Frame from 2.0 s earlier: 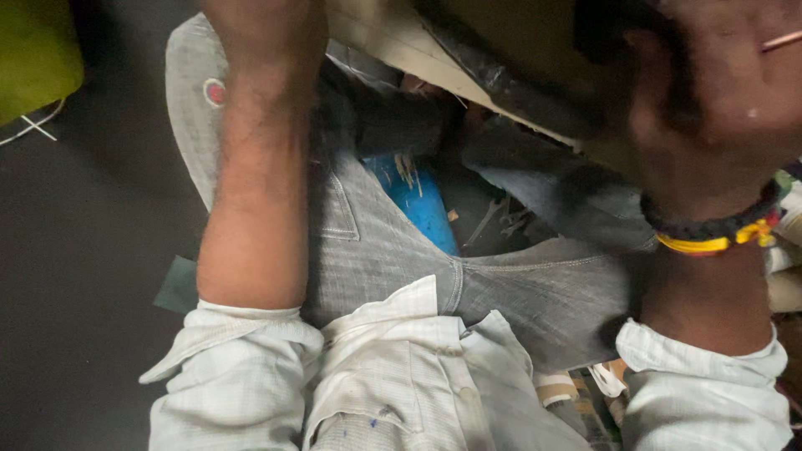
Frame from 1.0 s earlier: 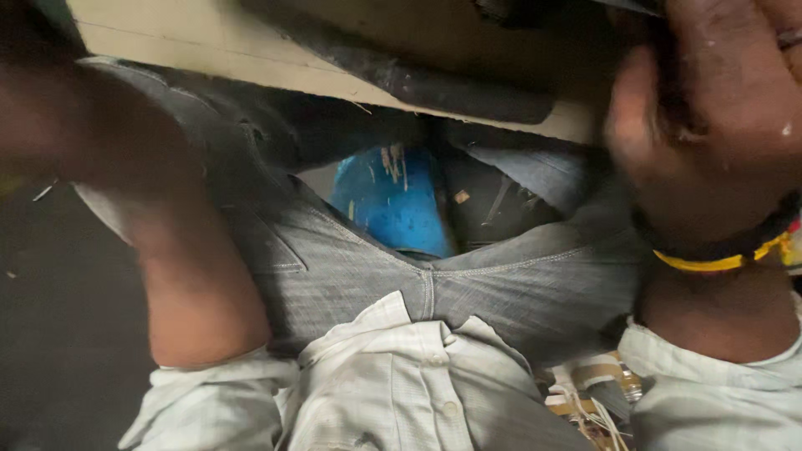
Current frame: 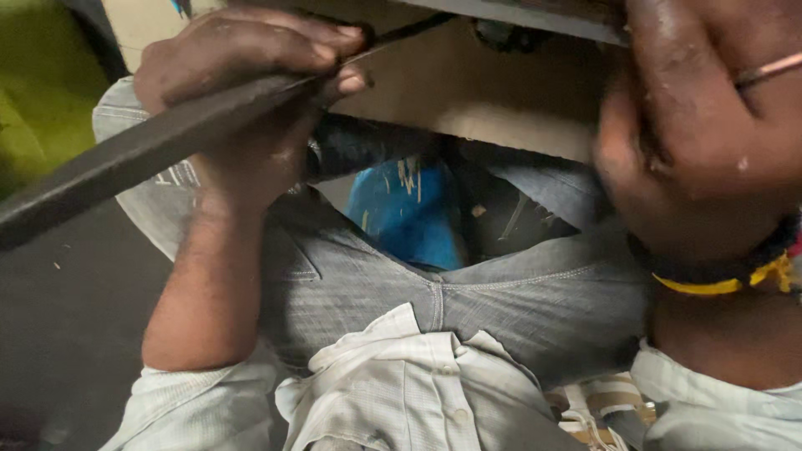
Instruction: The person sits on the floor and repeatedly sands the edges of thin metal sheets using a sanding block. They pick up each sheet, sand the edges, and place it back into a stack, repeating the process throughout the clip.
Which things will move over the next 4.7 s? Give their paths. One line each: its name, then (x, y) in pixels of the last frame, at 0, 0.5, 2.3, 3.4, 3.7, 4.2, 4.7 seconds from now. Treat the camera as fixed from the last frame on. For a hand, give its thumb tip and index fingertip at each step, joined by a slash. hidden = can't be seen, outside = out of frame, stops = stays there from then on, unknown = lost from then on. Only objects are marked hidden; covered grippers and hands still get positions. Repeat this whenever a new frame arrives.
long dark flat blade tool: (207, 121) (221, 132) hidden (349, 143) stops
left hand: (352, 72)/(324, 60) (358, 82)/(328, 76) unknown
right hand: (688, 92)/(665, 22) (690, 104)/(650, 23) (655, 125)/(647, 95) (669, 200)/(655, 195) (657, 194)/(648, 191) (648, 198)/(638, 202) (646, 209)/(648, 201)

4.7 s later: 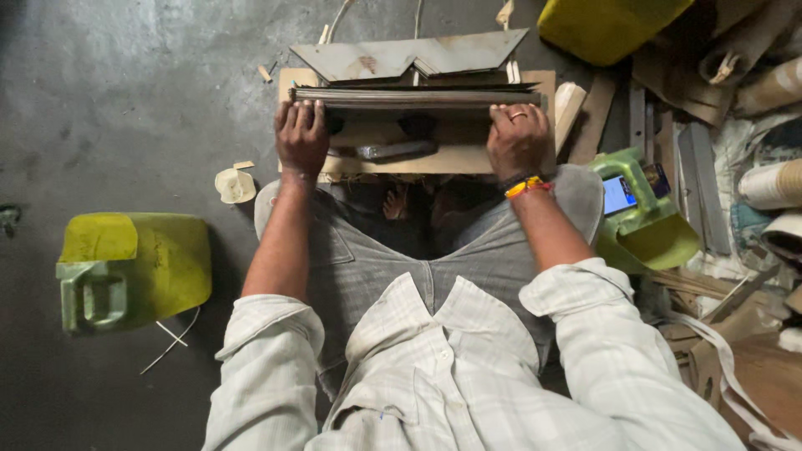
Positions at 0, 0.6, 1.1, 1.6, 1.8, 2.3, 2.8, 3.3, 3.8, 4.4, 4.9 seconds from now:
notched grey metal sheet with rust streak: (414, 54) (414, 54) (412, 58) (422, 43) (433, 98) (433, 129) (434, 175) (446, 177) (444, 177) (435, 170) (436, 154)
left hand: (322, 118)/(320, 103) (411, 53)/(403, 38) (408, 48)/(400, 43) (433, 49)/(421, 16) (448, 94)/(453, 51) (464, 99)/(496, 65) (480, 113)/(502, 92) (473, 120)/(497, 102) (473, 116)/(494, 100) (466, 120)/(486, 96) (466, 125)/(488, 97)
right hand: (493, 115)/(492, 111) (522, 100)/(523, 77) (521, 103)/(522, 81) (529, 93)/(544, 71) (564, 77)/(584, 58) (578, 85)/(575, 75) (525, 112)/(546, 106) (531, 108)/(549, 103) (532, 113)/(548, 110) (532, 115)/(551, 111) (529, 102)/(548, 98)

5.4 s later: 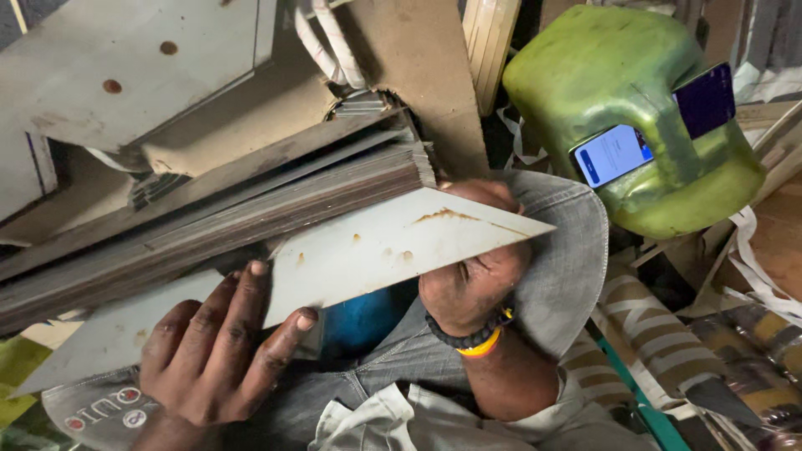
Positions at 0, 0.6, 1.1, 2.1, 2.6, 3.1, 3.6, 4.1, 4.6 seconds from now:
notched grey metal sheet with rust streak: (276, 288) (296, 283) (331, 269) (270, 256) hidden hidden hidden hidden (250, 233)
left hand: (288, 313)/(301, 296) (296, 313)/(317, 290) (305, 307)/(327, 288) (181, 280)/(152, 276) (149, 283)/(136, 279) unknown
right hand: (425, 226)/(437, 201) (551, 278)/(570, 219) (556, 265)/(569, 238) (599, 185)/(574, 179) (598, 183)/(575, 181) (598, 195)/(582, 186) (577, 182)/(570, 163) (347, 253)/(343, 234) (322, 264)/(303, 246)

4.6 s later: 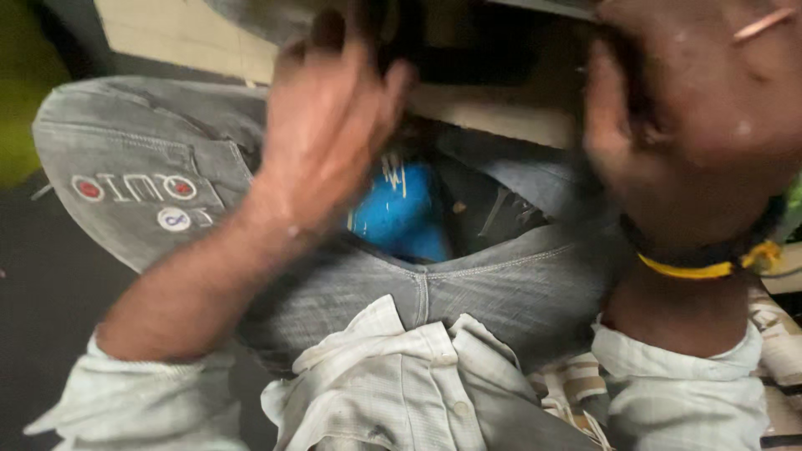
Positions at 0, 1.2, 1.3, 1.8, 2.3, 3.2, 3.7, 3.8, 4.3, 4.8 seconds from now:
long dark flat blade tool: (439, 63) (211, 126) (209, 139) (352, 216) (384, 218) (428, 213) stops
notched grey metal sheet with rust streak: (539, 6) (523, 1) outside (498, 4) hidden hidden hidden hidden hidden hidden
left hand: (399, 85)/(413, 55) (299, 129)/(378, 57) (349, 169)/(376, 88) (412, 137)/(427, 97) (358, 254)/(357, 179) (281, 82)/(323, 7) outside outside outside outside
right hand: (618, 68)/(648, 27) (602, 86)/(610, 44) (601, 86)/(608, 42) (596, 78)/(594, 34) (640, 67)/(639, 24) (611, 120)/(739, 61) (614, 158)/(777, 60) (645, 164)/outside (707, 186)/outside (650, 221)/outside

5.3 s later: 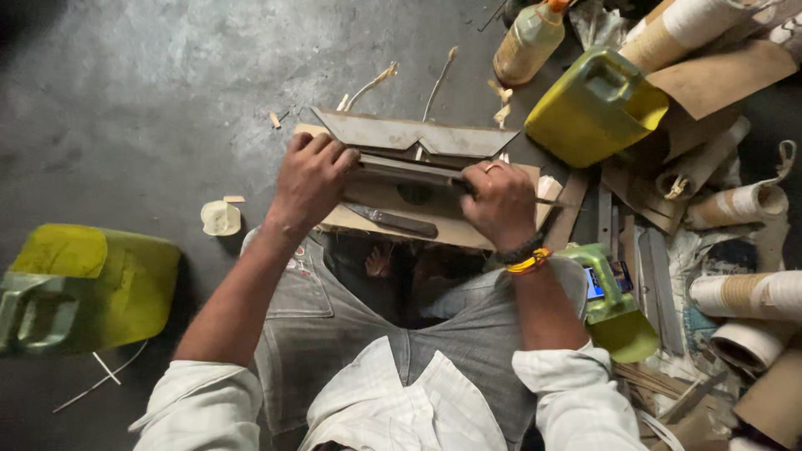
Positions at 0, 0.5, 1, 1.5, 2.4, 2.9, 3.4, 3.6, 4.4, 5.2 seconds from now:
notched grey metal sheet with rust spots: (407, 173) (414, 139) (422, 158) (417, 150) (404, 151) (397, 154) (395, 157) (394, 157) (394, 156) (420, 161)
left hand: (353, 169)/(358, 157) (284, 159)/(246, 148) (322, 151)/(293, 143) (331, 150)/(310, 141) (332, 145)/(309, 134) (332, 161)/(309, 132) (336, 162)/(311, 133) (337, 163)/(311, 134) (336, 158)/(309, 133) (328, 162)/(310, 138)
right hand: (468, 193)/(461, 178) (435, 158)/(437, 140) (423, 160)/(429, 153) (424, 168)/(431, 163) (427, 164)/(432, 162) (414, 165)/(416, 160) (413, 167)/(413, 165) (411, 166)/(416, 161) (413, 168)/(417, 162) (419, 165)/(418, 161)

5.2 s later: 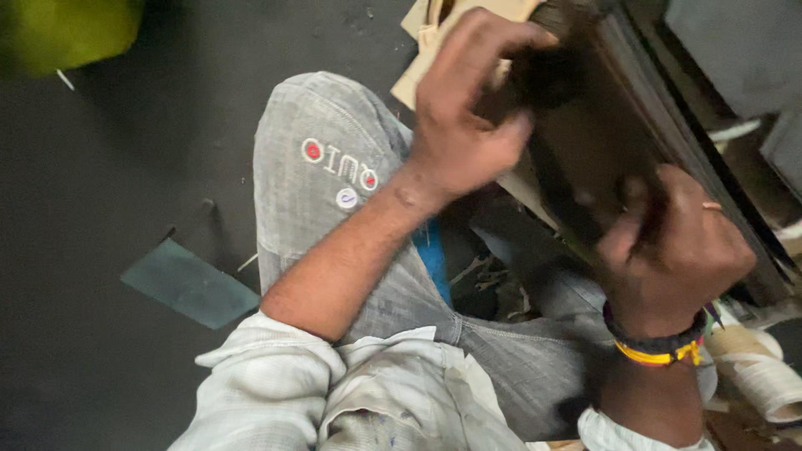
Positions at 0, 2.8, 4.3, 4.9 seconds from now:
long dark flat blade tool: (560, 201) (560, 201) (556, 158) (616, 275)
notched grey metal sheet with rust spots: (645, 163) hidden (631, 180) (622, 183)
left hand: (522, 100)/(538, 38) (510, 164)/(529, 127) (583, 166)/(587, 137) (631, 237)/(633, 232)
right hand: (649, 194)/(656, 187) (659, 259)/(664, 245) (677, 261)/(687, 243) (675, 260)/(683, 241)

